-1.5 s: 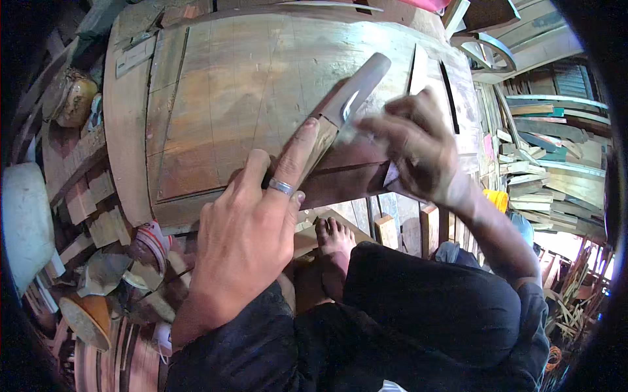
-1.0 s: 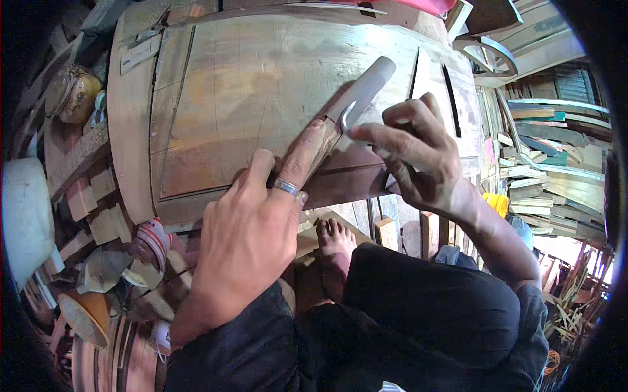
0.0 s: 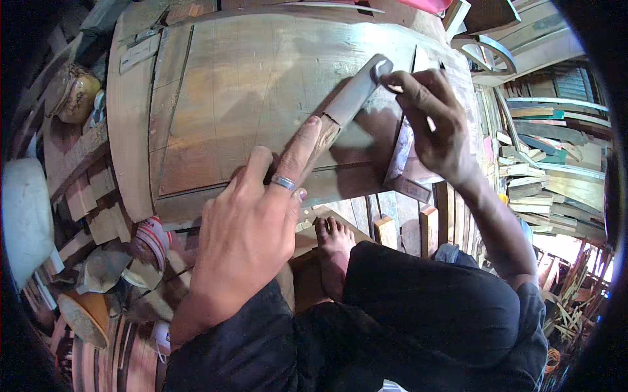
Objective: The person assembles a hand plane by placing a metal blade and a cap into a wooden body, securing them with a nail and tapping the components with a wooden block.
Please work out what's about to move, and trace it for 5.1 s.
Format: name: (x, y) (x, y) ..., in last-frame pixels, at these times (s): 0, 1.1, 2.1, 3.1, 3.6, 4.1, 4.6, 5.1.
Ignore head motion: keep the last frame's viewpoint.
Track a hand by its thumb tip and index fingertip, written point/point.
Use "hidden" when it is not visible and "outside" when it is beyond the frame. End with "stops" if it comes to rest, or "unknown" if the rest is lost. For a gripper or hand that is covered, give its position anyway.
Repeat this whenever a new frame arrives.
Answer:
bent nail hook: (383, 82) (387, 83) (405, 51) (404, 54) (416, 51) (412, 39) (396, 56) (382, 81)
right hand: (389, 115)/(373, 83) (394, 96)/(384, 66) (394, 85)/(386, 62) (387, 109)/(376, 74) (386, 101)/(367, 76) (392, 99)/(375, 78) (392, 105)/(379, 78) (383, 130)/(367, 108)

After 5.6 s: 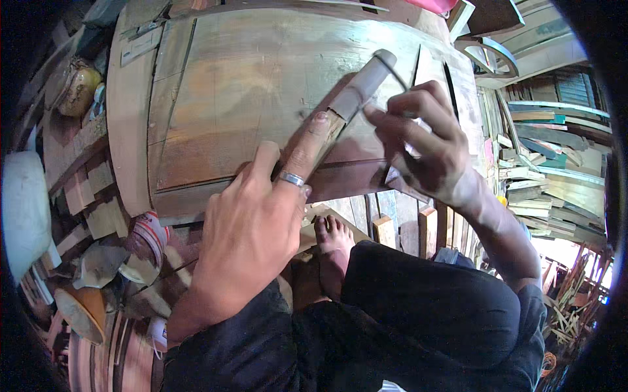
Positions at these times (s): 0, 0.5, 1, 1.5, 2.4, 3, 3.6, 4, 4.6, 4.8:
wooden block wrapped with sandpaper: (334, 128) (337, 128) (342, 128) (338, 133) (337, 131) (334, 135) (325, 130) (317, 125) (307, 128) (307, 128)
bent nail hook: (402, 85) (386, 97) (423, 51) (419, 58) (390, 95) (410, 78) (402, 74) (392, 103) (348, 182) (341, 156)
left hand: (295, 193)/(314, 120) (297, 193)/(320, 119) (294, 195)/(317, 121) (294, 197)/(322, 123) (295, 193)/(317, 123) (307, 199)/(317, 123) (282, 186)/(289, 127) (272, 153)/(283, 115) (307, 150)/(310, 132) (297, 142)/(296, 122)
right hand: (391, 124)/(373, 104) (394, 122)/(386, 107) (402, 106)/(395, 91) (407, 102)/(401, 86) (393, 117)/(389, 102) (418, 81)/(407, 81) (407, 73)/(398, 72) (398, 85)/(380, 85) (340, 150)/(313, 157) (369, 127)/(324, 135)

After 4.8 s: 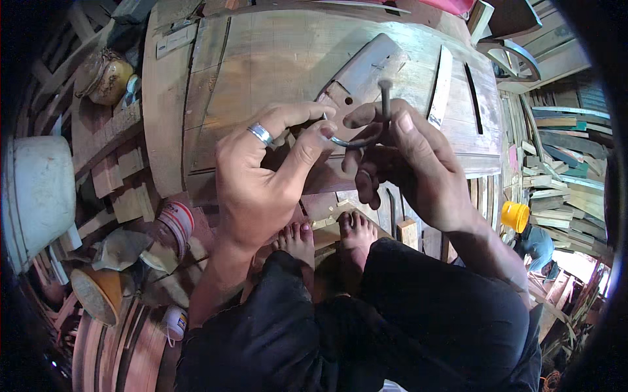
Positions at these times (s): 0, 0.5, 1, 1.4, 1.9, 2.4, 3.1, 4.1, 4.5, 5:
bent nail hook: (365, 143) (362, 147) (371, 144) (372, 145) (372, 147) (371, 151) (371, 149) (371, 148) (367, 155) (368, 156)
left hand: (324, 129)/(323, 110) (328, 137)/(330, 110) (341, 154)/(345, 102) (338, 154)/(344, 98) (336, 156)/(341, 106) (342, 160)/(332, 78) (338, 159)/(314, 73) (342, 166)/(318, 73) (341, 167)/(311, 72) (340, 164)/(299, 64)
right hand: (391, 115)/(349, 124) (386, 118)/(363, 139) (394, 113)/(371, 134) (394, 115)/(370, 136) (392, 118)/(370, 138) (392, 120)/(366, 140) (392, 120)/(367, 140) (393, 119)/(368, 139) (389, 123)/(366, 142) (389, 124)/(365, 145)

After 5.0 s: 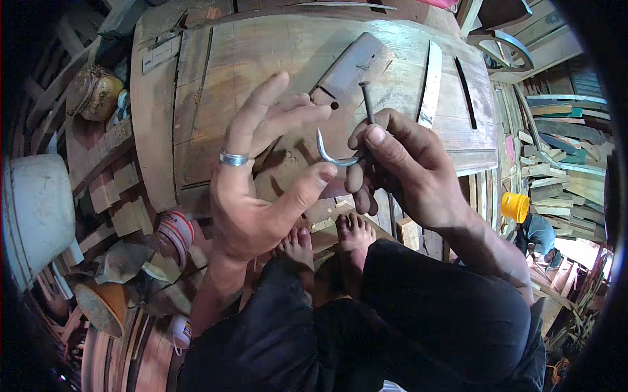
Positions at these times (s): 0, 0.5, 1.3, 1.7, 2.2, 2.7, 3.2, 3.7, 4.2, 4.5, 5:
wooden block wrapped with sandpaper: (315, 122) (315, 122) (320, 119) (322, 119) (324, 120) (328, 119) (320, 132) (327, 129) stops
bent nail hook: (355, 160) (377, 141) (367, 155) (366, 152) (361, 148) (362, 124) (398, 94) (373, 117) (377, 129) (377, 131) (399, 83)
left hand: (327, 171)/(278, 72) (310, 162)/(283, 84) (313, 173)/(326, 134) (320, 177)/(325, 145) (328, 158)/(322, 101) (327, 154)/(336, 132) (325, 168)/(308, 96) (317, 167)/(311, 104) (317, 171)/(315, 106) (316, 172)/(314, 106) (321, 164)/(312, 102)
right hand: (375, 127)/(352, 148) (392, 107)/(378, 132) (375, 115)/(365, 147) (371, 114)/(361, 144) (371, 114)/(360, 140) (375, 125)/(379, 110) (399, 105)/(387, 78) (370, 130)/(369, 107) (352, 131)/(358, 118) (346, 128)/(354, 119) (402, 87)/(403, 84)

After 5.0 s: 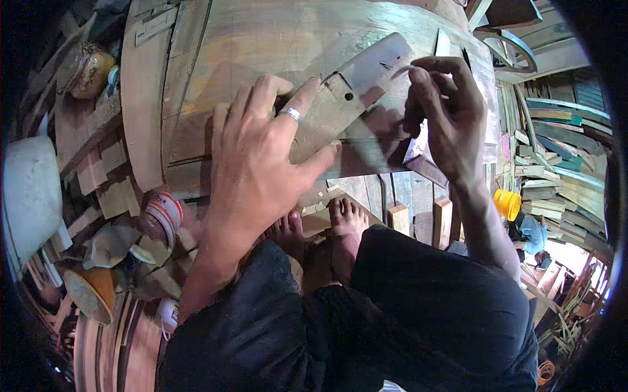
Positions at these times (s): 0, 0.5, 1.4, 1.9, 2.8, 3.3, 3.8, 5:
wooden block wrapped with sandpaper: (331, 109) (334, 108) (342, 99) (339, 103) (335, 105) (339, 103) (340, 106) (329, 111)
bent nail hook: (408, 69) (399, 76) (369, 142) (400, 77) (397, 88) (411, 78) (417, 75) (387, 91)
left hand: (319, 146)/(314, 81) (326, 142)/(318, 79) (358, 170)/(355, 125) (323, 163)/(343, 110) (318, 155)/(342, 110) (318, 154)/(343, 109) (322, 157)/(342, 112) (320, 160)/(339, 116)
right hand: (412, 73)/(411, 70) (409, 78)/(399, 79) (378, 124)/(364, 125) (401, 47)/(404, 48) (389, 50)/(392, 52) (396, 43)/(400, 46) (403, 42)/(406, 43) (389, 45)/(389, 50)

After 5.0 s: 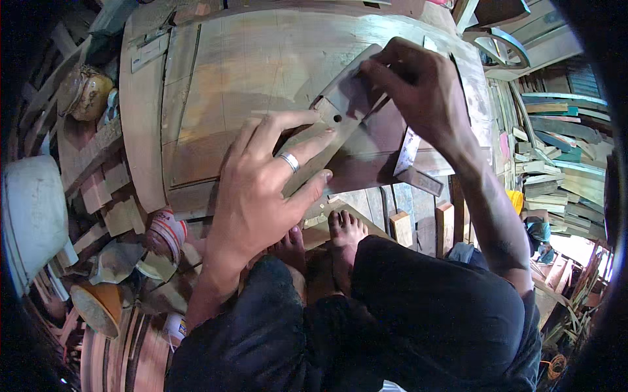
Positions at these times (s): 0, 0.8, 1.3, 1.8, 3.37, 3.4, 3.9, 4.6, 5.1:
wooden block wrapped with sandpaper: (322, 127) (326, 129) (326, 129) (326, 129) (378, 82) (382, 83) (353, 84) (353, 78) (393, 95)
bent nail hook: (381, 102) (395, 118) (336, 126) (290, 108) (328, 81) (329, 80) (316, 85) (316, 87) (314, 91)
left hand: (316, 175)/(332, 132) (334, 163)/(325, 98) (306, 139)/(297, 122) (263, 120)/(260, 114) (322, 101)/(312, 96) (321, 101)/(311, 96) (309, 97)/(300, 97) (313, 103)/(305, 101) (311, 126)/(303, 89)
right hand: (379, 56)/(380, 61) (394, 61)/(386, 56) (353, 144)/(336, 112) (339, 155)/(328, 91) (385, 122)/(389, 39) (385, 120)/(389, 39) (366, 126)/(363, 49) (371, 111)/(368, 31) (410, 165)/(418, 93)

